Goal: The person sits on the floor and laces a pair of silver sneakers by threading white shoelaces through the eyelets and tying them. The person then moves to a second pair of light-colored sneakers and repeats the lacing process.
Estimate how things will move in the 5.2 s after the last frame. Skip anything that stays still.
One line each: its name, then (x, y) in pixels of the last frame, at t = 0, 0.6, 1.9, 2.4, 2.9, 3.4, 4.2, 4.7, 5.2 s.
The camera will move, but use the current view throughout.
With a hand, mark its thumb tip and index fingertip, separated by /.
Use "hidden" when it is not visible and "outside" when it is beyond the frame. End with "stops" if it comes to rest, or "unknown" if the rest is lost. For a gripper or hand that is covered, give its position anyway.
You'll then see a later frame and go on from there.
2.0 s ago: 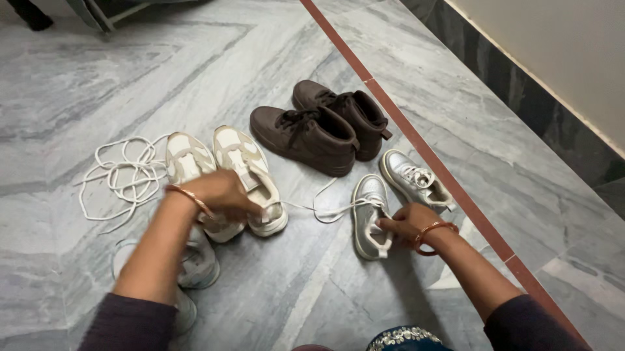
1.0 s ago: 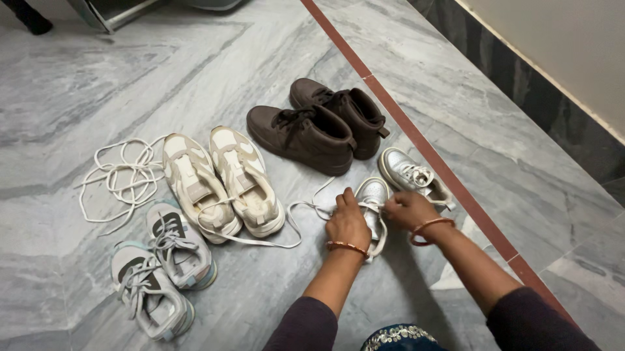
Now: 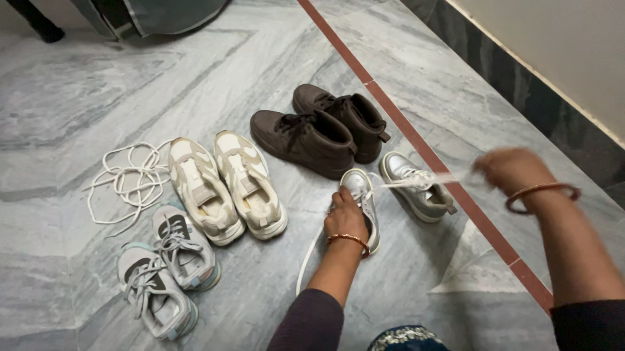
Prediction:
silver sneaker: (361, 210) (357, 216) (359, 218) (383, 217) (367, 215) (359, 214) (350, 224) (353, 212) (358, 211)
white shoelace: (400, 184) (354, 201) (377, 202) (256, 189) (303, 178) (315, 178) (101, 139) (122, 164) (129, 189)
left hand: (352, 208)/(344, 187) (337, 212)/(334, 204) (352, 201)/(350, 202) (102, 170)/(104, 172) (343, 208)/(343, 183) (334, 189)/(336, 196) (72, 116)/(92, 130) (137, 163)/(112, 153) (287, 179)/(277, 164)
right hand: (480, 162)/(478, 172) (351, 198)/(351, 195) (372, 225)/(379, 203) (397, 224)/(403, 204) (375, 224)/(371, 203) (375, 223)/(367, 202) (312, 204)/(314, 188) (348, 204)/(346, 186) (419, 207)/(433, 183)

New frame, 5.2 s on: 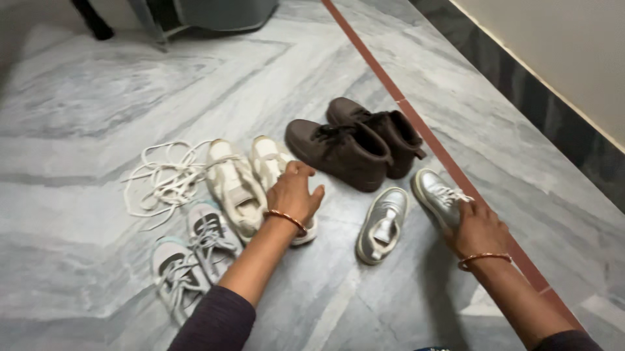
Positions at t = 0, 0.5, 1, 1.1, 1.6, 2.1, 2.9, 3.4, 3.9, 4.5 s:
silver sneaker: (383, 225) (396, 207) (459, 194) stops
silver sneaker: (445, 206) (430, 223) (429, 240) (426, 238) (430, 237) stops
white shoelace: (451, 196) (433, 217) (427, 236) (425, 233) (423, 229) (420, 223) (431, 218) (459, 212) (445, 232) (432, 233)
left hand: (322, 189)/(312, 174) (390, 245)/(382, 217) (431, 242)/(416, 238) (430, 240)/(419, 236) (389, 198)/(393, 202) (378, 184)/(364, 176) (410, 216)/(411, 215) (383, 188)/(373, 179) (433, 246)/(428, 233) (425, 236)/(419, 239)
right hand: (445, 226)/(461, 203) (432, 254)/(427, 239) (438, 244)/(436, 240) (431, 247)/(431, 240) (438, 243)/(435, 243) (432, 243)/(433, 239) (498, 206)/(490, 188) (501, 201)/(531, 172) (441, 251)/(447, 218) (438, 251)/(450, 223)

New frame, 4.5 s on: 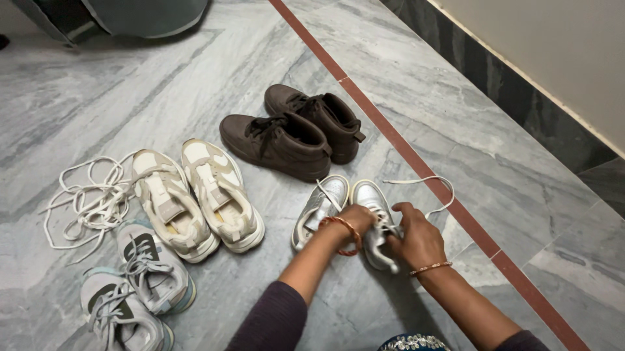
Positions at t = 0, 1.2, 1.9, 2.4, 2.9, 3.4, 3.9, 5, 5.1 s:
silver sneaker: (377, 225) (376, 224) (369, 205) (362, 207) (360, 198) (370, 201) (375, 205) (372, 213) (374, 217)
white shoelace: (386, 219) (380, 218) (373, 210) (362, 211) (357, 207) (353, 210) (345, 213) (330, 202) (339, 207)
left hand: (380, 222)/(375, 226) (376, 218)/(370, 226) (367, 201)/(360, 223) (346, 191)/(343, 221) (327, 183)/(332, 220) (312, 181)/(315, 224) (312, 183)/(295, 225) (280, 177)/(274, 167) (296, 183)/(290, 167)
right hand: (389, 238)/(398, 209) (387, 236)/(407, 209) (390, 229)/(399, 219) (387, 226)/(395, 219) (387, 216)/(397, 213) (396, 217)/(407, 217) (404, 216)/(410, 218) (396, 224)/(402, 227) (391, 229)/(401, 231)

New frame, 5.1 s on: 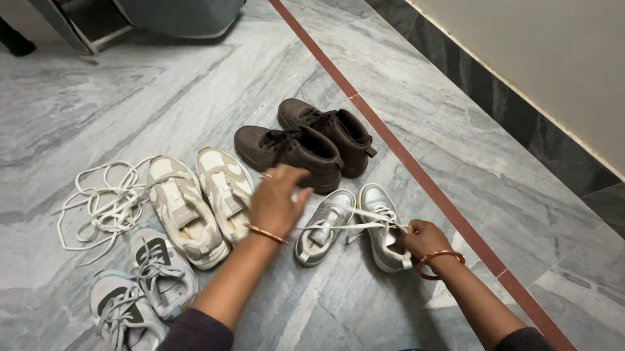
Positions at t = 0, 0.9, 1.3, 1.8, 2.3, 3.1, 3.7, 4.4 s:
silver sneaker: (384, 228) (392, 232) (389, 233) (412, 227) (391, 237) (390, 236) (390, 239) (382, 235)
white shoelace: (352, 217) (366, 222) (370, 218) (376, 223) (358, 215) (393, 231) (396, 234) (383, 235)
left hand: (310, 193)/(305, 176) (343, 242)/(345, 221) (386, 239)/(382, 236) (340, 221)/(339, 218) (388, 242)/(380, 215) (411, 261)/(393, 254) (397, 239)/(391, 234) (381, 226)/(376, 227)
right hand: (400, 241)/(410, 244) (406, 248)/(414, 249) (403, 251)/(413, 238) (423, 237)/(431, 237) (401, 242)/(406, 223) (402, 239)/(402, 233) (407, 243)/(407, 235) (403, 244)/(399, 235)

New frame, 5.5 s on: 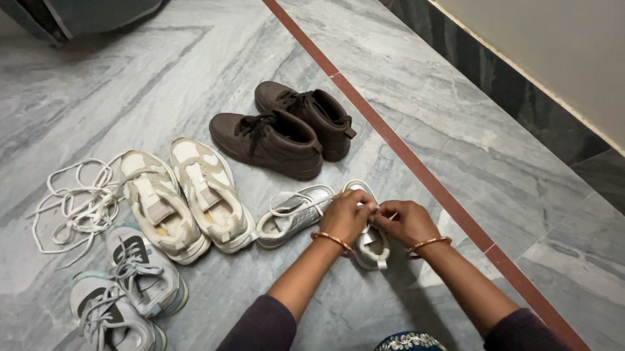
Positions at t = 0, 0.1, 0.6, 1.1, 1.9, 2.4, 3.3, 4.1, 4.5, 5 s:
white shoelace: (369, 212) (372, 209) (377, 217) (374, 212) (375, 216) (395, 207) (403, 208) (413, 208) (400, 209) (384, 211)
left hand: (372, 208)/(367, 202) (380, 218)/(370, 196) (379, 244)/(370, 205) (379, 244)/(371, 205) (378, 245)/(371, 208) (379, 245)/(370, 210) (378, 246)/(369, 209) (378, 246)/(369, 208) (371, 240)/(369, 206) (359, 218)/(355, 216)
right hand: (374, 220)/(376, 218) (375, 217)/(371, 213) (389, 207)/(391, 213) (377, 218)/(384, 227) (378, 219)/(387, 234) (423, 189)/(421, 194) (436, 197)/(433, 195) (452, 195)/(452, 193) (371, 233)/(374, 216) (371, 231)/(375, 218)

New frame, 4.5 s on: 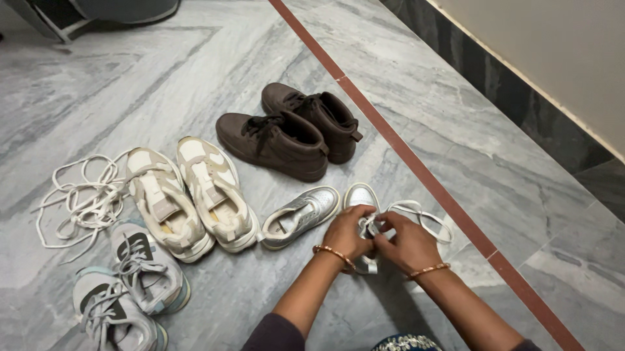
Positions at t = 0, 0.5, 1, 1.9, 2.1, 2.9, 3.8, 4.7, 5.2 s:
white shoelace: (405, 214) (388, 215) (376, 216) (366, 219) (362, 217) (355, 218) (363, 218) stops
left hand: (375, 244)/(374, 211) (364, 222)/(359, 220) (352, 219)/(352, 212) (344, 218)/(343, 211) (345, 216)/(342, 210) (335, 212)/(332, 205) (360, 221)/(348, 224) (347, 216)/(330, 191) (345, 226)/(355, 222)
right hand: (375, 237)/(378, 220) (375, 235)/(379, 222) (377, 243)/(387, 228) stops

